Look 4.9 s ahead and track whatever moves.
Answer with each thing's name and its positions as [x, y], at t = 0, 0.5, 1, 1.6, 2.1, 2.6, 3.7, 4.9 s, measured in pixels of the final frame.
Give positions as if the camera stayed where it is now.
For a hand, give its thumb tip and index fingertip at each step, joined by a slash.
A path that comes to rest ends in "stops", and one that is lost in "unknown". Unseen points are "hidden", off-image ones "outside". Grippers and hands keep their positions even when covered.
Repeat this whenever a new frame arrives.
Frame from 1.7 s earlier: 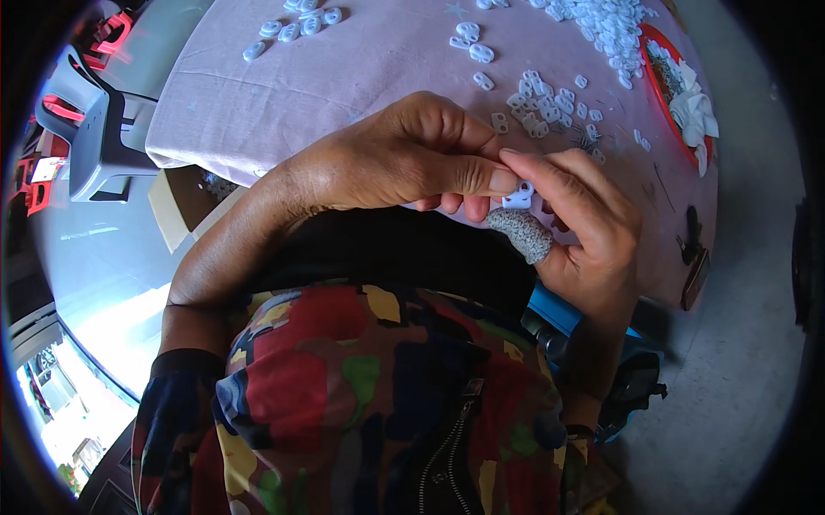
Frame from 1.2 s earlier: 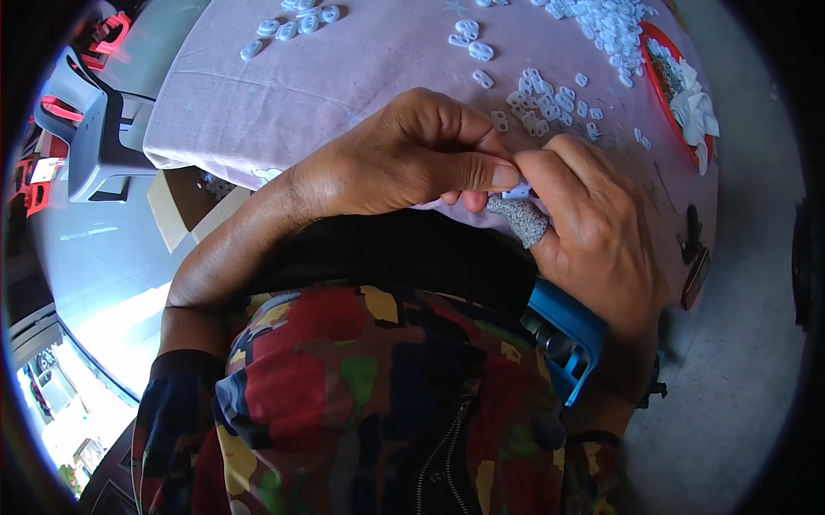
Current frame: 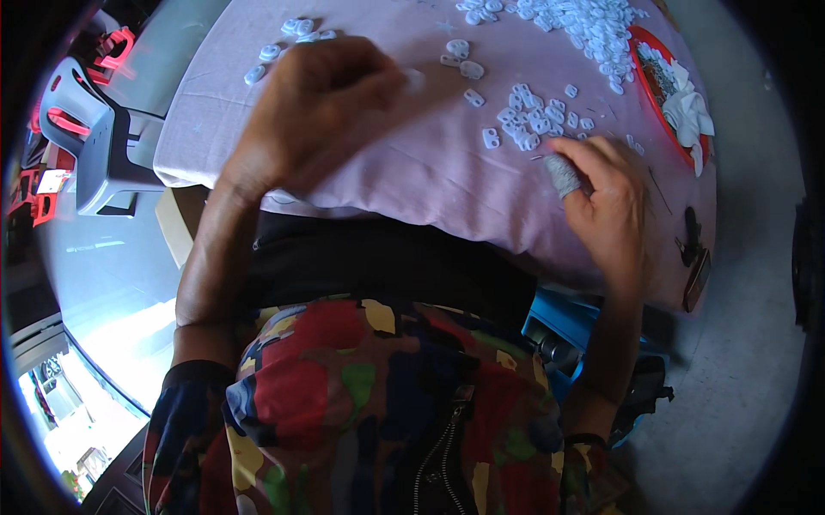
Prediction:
white plastic cord lock: [412, 80] [351, 36] stops
flat white cord lock insert: [491, 138] [491, 138] [507, 138] [512, 144] [511, 132] [508, 131] [505, 143] [499, 130]
small metal spring: hidden hidden hidden hidden [531, 154] [520, 150] [510, 152] [503, 141]
left hand: [390, 84]/[393, 81] [451, 109]/[457, 95] [492, 144]/[497, 131] [500, 137]/[513, 132] [498, 137]/[510, 124] [501, 137]/[507, 128] [500, 151]/[503, 143] [492, 138]/[496, 132]
right hand: [566, 171]/[562, 144] [561, 170]/[550, 142] [565, 169]/[558, 143] [565, 168]/[565, 145] [540, 175]/[547, 152] [530, 176]/[538, 149] [523, 173]/[526, 147] [517, 161]/[519, 146]

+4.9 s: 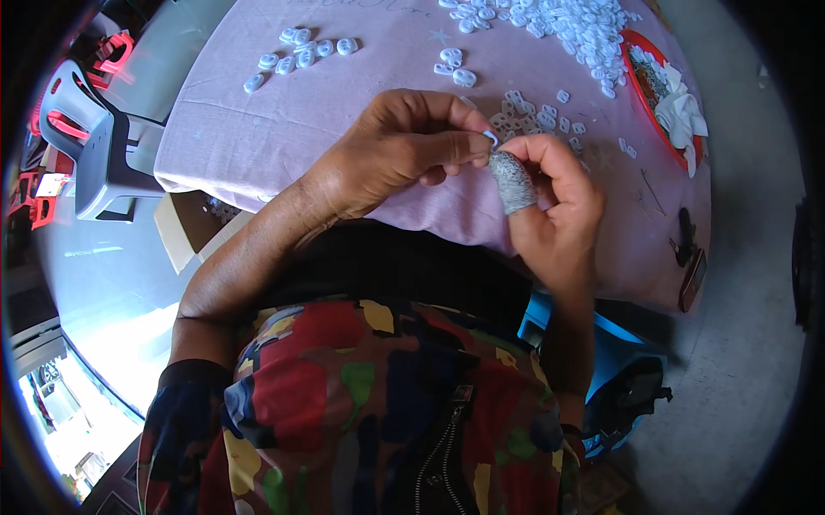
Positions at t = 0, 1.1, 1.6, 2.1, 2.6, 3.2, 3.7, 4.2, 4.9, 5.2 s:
flat white cord lock insert: [491, 136] [445, 84] [471, 106] [483, 118] [491, 125] [494, 126] [494, 133] [495, 140] hidden hidden
white oval cord lock shell: hidden [492, 86] [508, 123] [513, 143] [515, 145] [517, 140] [509, 141] stops
small metal spring: [495, 147] [458, 96] [481, 121] [494, 132] [499, 139] [502, 139] hidden hidden hidden hidden
left hand: [484, 144]/[489, 139] [434, 87]/[446, 86] [462, 110]/[468, 108] [474, 122]/[481, 120] [483, 130]/[489, 128] [487, 132]/[494, 129] [491, 139]/[497, 137] stops
right hand: [509, 167]/[512, 152] [506, 101]/[497, 82] [526, 132]/[514, 111] [526, 168]/[524, 138] [526, 167]/[528, 129] [524, 164]/[531, 124] [519, 170]/[523, 131] [513, 172]/[514, 130] stops

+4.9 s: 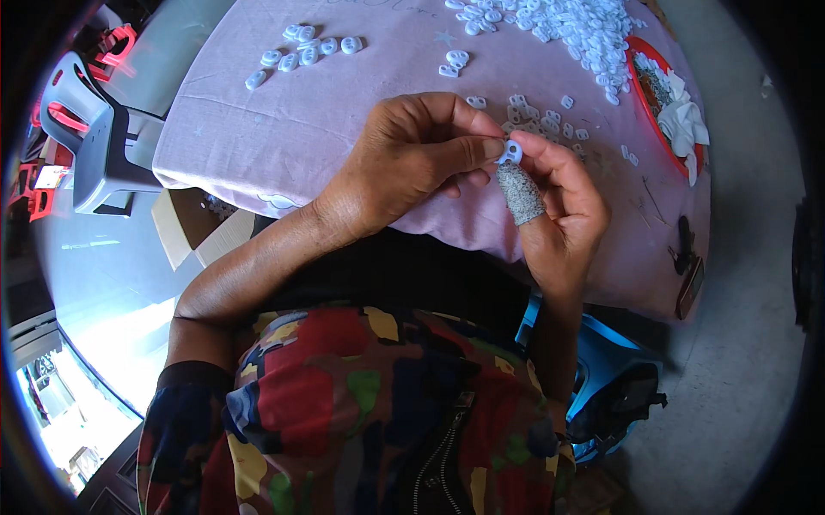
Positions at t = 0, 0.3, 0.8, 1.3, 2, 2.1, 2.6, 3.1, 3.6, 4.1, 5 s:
right hand: [511, 176]/[521, 137] [512, 175]/[519, 136] [513, 178]/[517, 136] [505, 175]/[516, 133] [519, 183]/[526, 136] [518, 182]/[527, 136] [508, 181]/[522, 133] [507, 165]/[524, 117] [504, 174]/[518, 127] [510, 164]/[516, 116] [523, 173]/[515, 127]

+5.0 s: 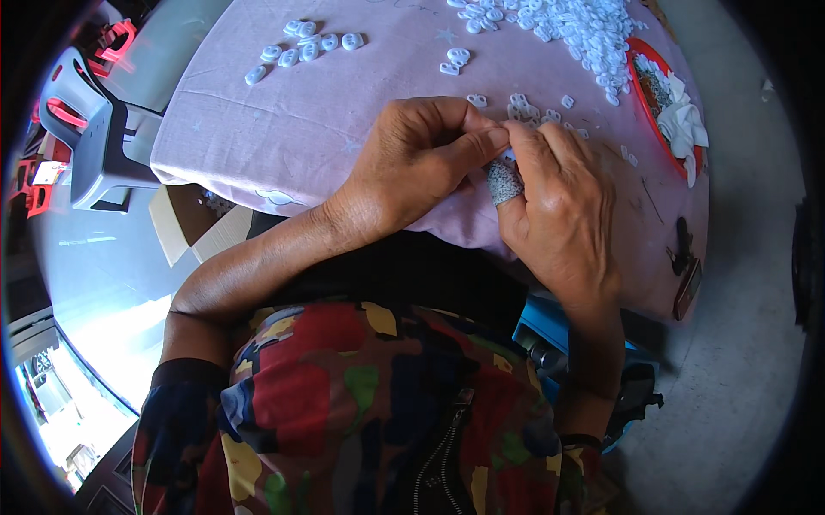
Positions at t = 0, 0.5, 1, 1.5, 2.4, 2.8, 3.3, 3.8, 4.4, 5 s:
white oval cord lock shell: [508, 154] [438, 97] [370, 53] [313, 26] stops
flat white cord lock insert: hidden hidden [484, 123] [487, 124] [493, 126] [483, 124] [493, 126] [503, 136] [506, 153] [502, 153]
left hand: [501, 140]/[501, 152] [501, 139]/[502, 149] [330, 32]/[334, 18] [483, 136]/[496, 120] [492, 133]/[502, 126] [492, 134]/[506, 120] [494, 119]/[507, 123] [500, 135]/[514, 125] [500, 148]/[514, 137] [495, 146]/[513, 139]
right hand: [524, 172]/[517, 126] [520, 167]/[511, 129] [585, 189]/[578, 161] [586, 199]/[580, 175] [579, 183]/[572, 158] [565, 170]/[565, 156] [538, 176]/[542, 156] [526, 178]/[530, 158] stops

